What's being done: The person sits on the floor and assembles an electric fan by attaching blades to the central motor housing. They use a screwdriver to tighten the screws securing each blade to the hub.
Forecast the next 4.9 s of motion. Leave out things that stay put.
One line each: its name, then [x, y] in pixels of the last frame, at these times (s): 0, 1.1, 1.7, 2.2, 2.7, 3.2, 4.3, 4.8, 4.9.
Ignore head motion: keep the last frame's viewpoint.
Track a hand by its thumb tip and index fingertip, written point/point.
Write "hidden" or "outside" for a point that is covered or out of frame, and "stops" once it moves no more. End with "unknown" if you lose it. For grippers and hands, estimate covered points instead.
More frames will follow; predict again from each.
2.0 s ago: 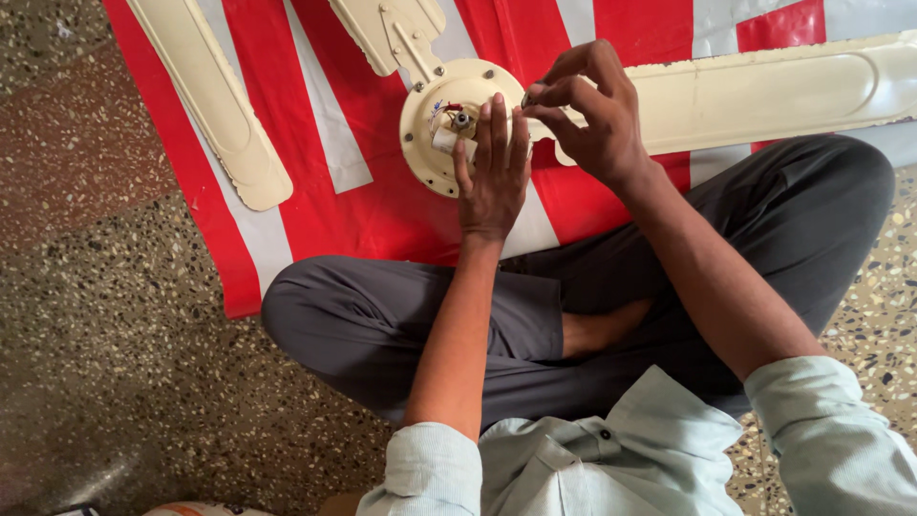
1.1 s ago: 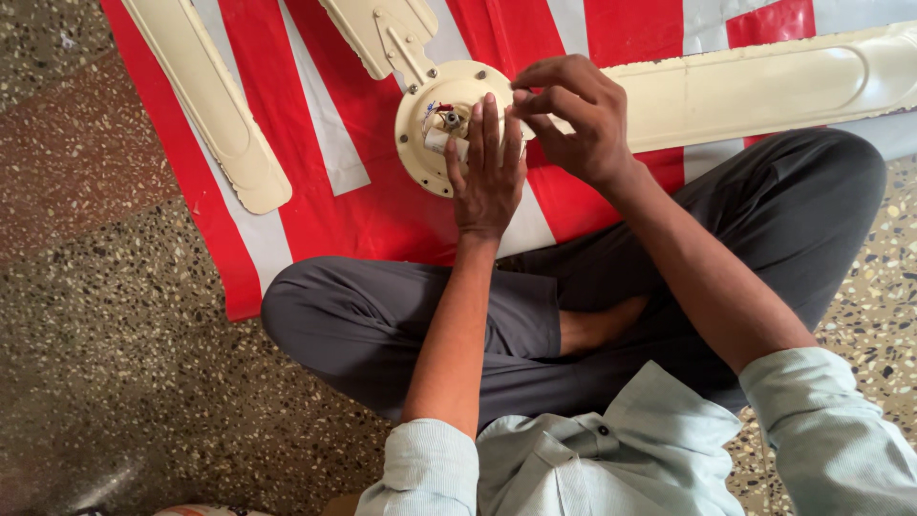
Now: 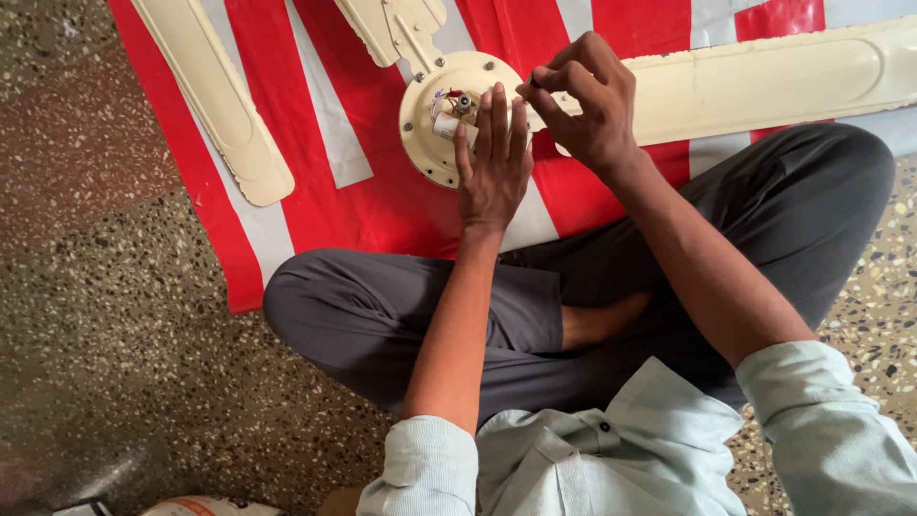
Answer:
black-handled screwdriver: [527, 90] [528, 86] [527, 85] [539, 69] [543, 80] [542, 65] hidden [587, 63] [615, 79]
left hand: [524, 136]/[515, 96] [524, 134]/[514, 95] [529, 125]/[516, 85] [536, 122]/[523, 81] [531, 126]/[524, 81] [532, 117]/[524, 80] [534, 121]/[521, 83] [542, 128]/[524, 77] [540, 125]/[520, 76]
right hand: [525, 80]/[547, 82] [530, 76]/[543, 84] [530, 65]/[543, 70] [564, 71]/[574, 32] [545, 90]/[580, 60] [569, 62]/[554, 59] [551, 95]/[578, 76] [580, 80]/[602, 64] [587, 84]/[606, 74]

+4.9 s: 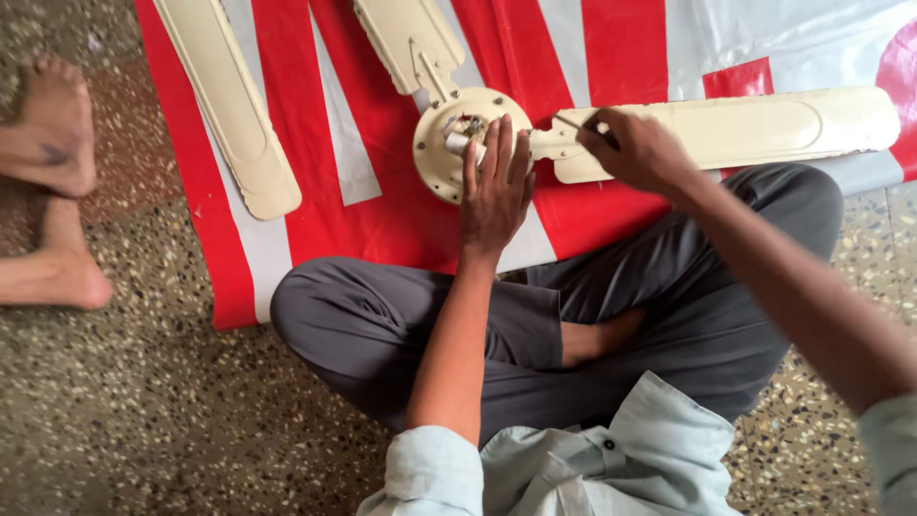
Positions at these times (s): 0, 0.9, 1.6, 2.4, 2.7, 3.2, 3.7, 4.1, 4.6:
black-handled screwdriver: [596, 133] [608, 184] [587, 191] [594, 182] [587, 179] [577, 179] [552, 151] [543, 140] [529, 134]
left hand: [533, 170]/[519, 128] [470, 159]/[457, 106] [470, 162]/[457, 106] [406, 168]/[413, 173] [404, 172]/[422, 172] [411, 171]/[423, 170] [425, 163]/[432, 163] stops
right hand: [575, 135]/[588, 131] [596, 190]/[588, 175] [584, 209]/[580, 178] [589, 190]/[584, 186] [581, 184]/[580, 180] [570, 186]/[577, 174] [552, 165]/[563, 152] [549, 147]/[559, 136] [555, 138]/[567, 130]

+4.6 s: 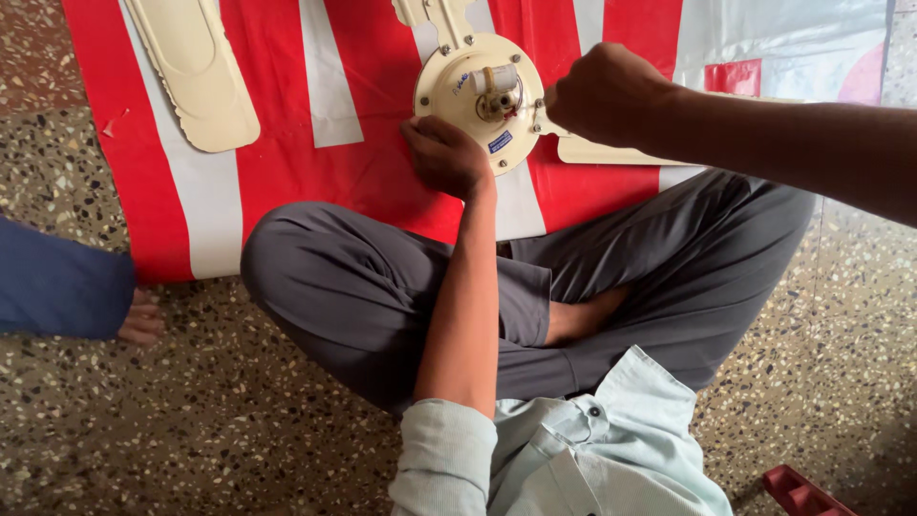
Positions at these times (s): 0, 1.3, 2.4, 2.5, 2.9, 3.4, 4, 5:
black-handled screwdriver: [546, 103] [551, 117] [549, 115] [552, 111] [568, 106] [721, 109] [667, 122] [625, 112]
cream ceiling fan motor with two attached blades: [479, 105] [490, 117] [492, 116] [494, 117] [506, 113] [500, 109] [501, 100] [487, 116]
left hand: [418, 120]/[429, 121] [429, 133]/[441, 136] [439, 129]/[428, 116] [447, 125]/[429, 107] [563, 143]/[568, 120] [572, 98]/[584, 92] [575, 98]/[582, 95] [552, 110]/[565, 90]
right hand: [574, 113]/[590, 107] [578, 126]/[592, 126] [581, 113]/[570, 102] [584, 107]/[571, 98] [589, 98]/[584, 89] [709, 122]/[717, 105] [663, 134]/[664, 114] [616, 118]/[628, 110]

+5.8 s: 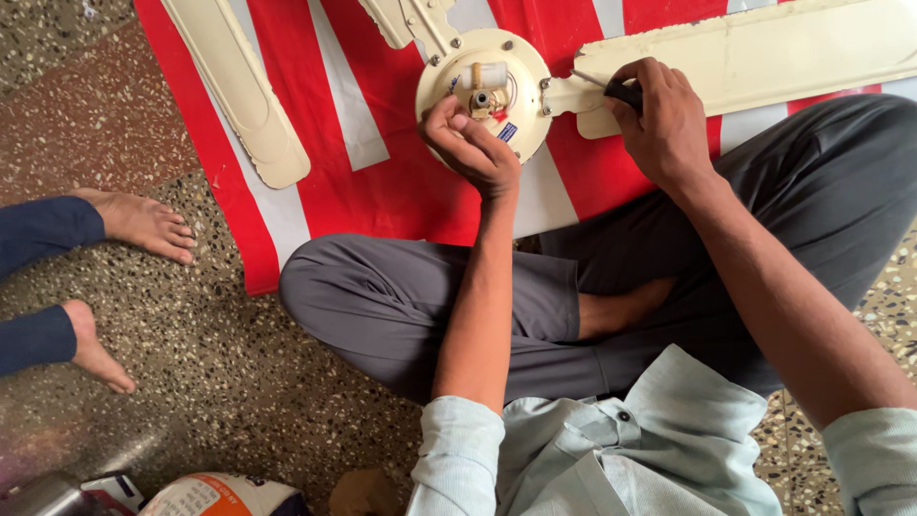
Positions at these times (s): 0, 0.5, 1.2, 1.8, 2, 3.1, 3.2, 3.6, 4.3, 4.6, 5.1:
black-handled screwdriver: [618, 90] [617, 90] [621, 93] [600, 78] [583, 69] hidden hidden hidden [564, 74] [571, 72] [581, 68]
left hand: [459, 115]/[454, 97] [539, 107]/[545, 95] [541, 94]/[542, 71] [543, 88]/[546, 72] [542, 88]/[546, 70] [537, 97]/[536, 63] [537, 97]/[537, 66] [536, 98]/[540, 70] stops
right hand: [610, 102]/[627, 80] [610, 102]/[628, 80] [612, 102]/[627, 80] [599, 90]/[602, 63] [589, 74]/[588, 57] [565, 80]/[570, 69] [564, 83]/[567, 68] [571, 83]/[575, 62] [565, 95]/[596, 65] [584, 63]/[577, 49] [617, 65]/[618, 49]

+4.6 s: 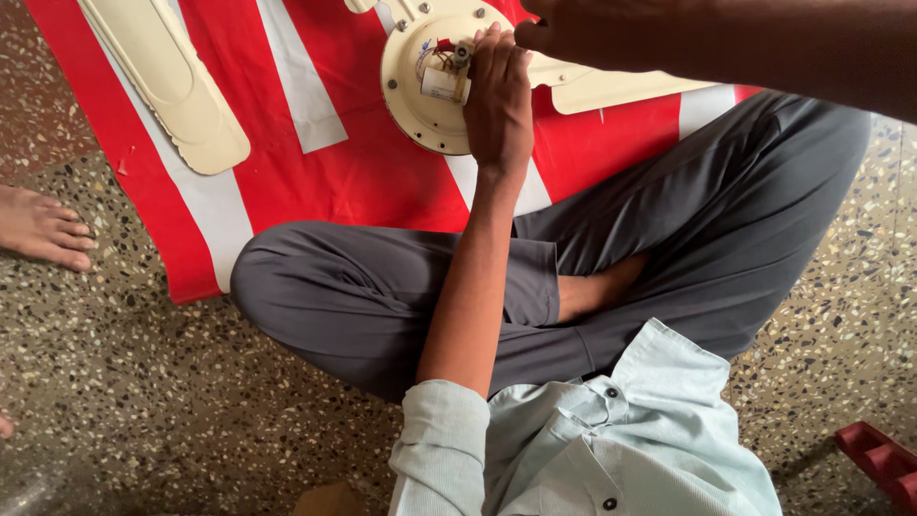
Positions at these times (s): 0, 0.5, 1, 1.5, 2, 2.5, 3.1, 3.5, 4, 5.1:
black-handled screwdriver: [543, 46] [553, 44] [552, 49] [551, 54] [545, 57] [547, 58] [546, 53] [546, 50] [552, 45] [561, 8]
left hand: [516, 67]/[524, 40] [517, 67]/[523, 44] [513, 66]/[525, 34] [521, 64]/[525, 45] [517, 68]/[524, 49] [520, 65]/[526, 49] [528, 63]/[529, 47] [517, 59]/[523, 38] [518, 57]/[526, 41] [536, 19]/outside
right hand: [558, 38]/[552, 23] [587, 41]/[589, 25] [567, 44]/[543, 41] [557, 62]/[558, 45] [569, 57]/[561, 40] [570, 75]/[566, 58] [579, 64]/[568, 43] [577, 65]/[576, 27] [559, 47]/[580, 45] [589, 20]/outside

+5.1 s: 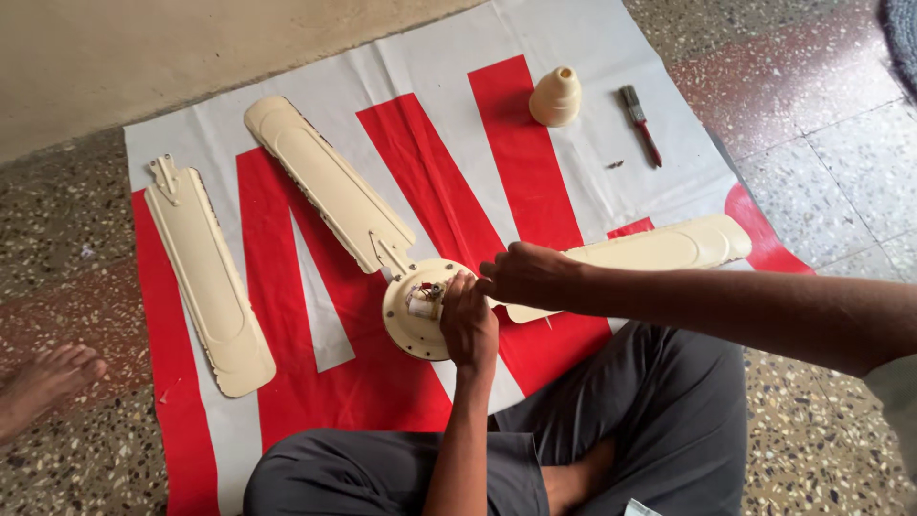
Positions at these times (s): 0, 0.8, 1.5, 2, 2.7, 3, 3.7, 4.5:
right hand: [505, 287]/[494, 278] [503, 286]/[504, 265] [506, 275]/[517, 275] [503, 279]/[516, 280] [506, 291]/[501, 278] [508, 293]/[506, 279] [500, 290]/[506, 278] [499, 284]/[503, 271]

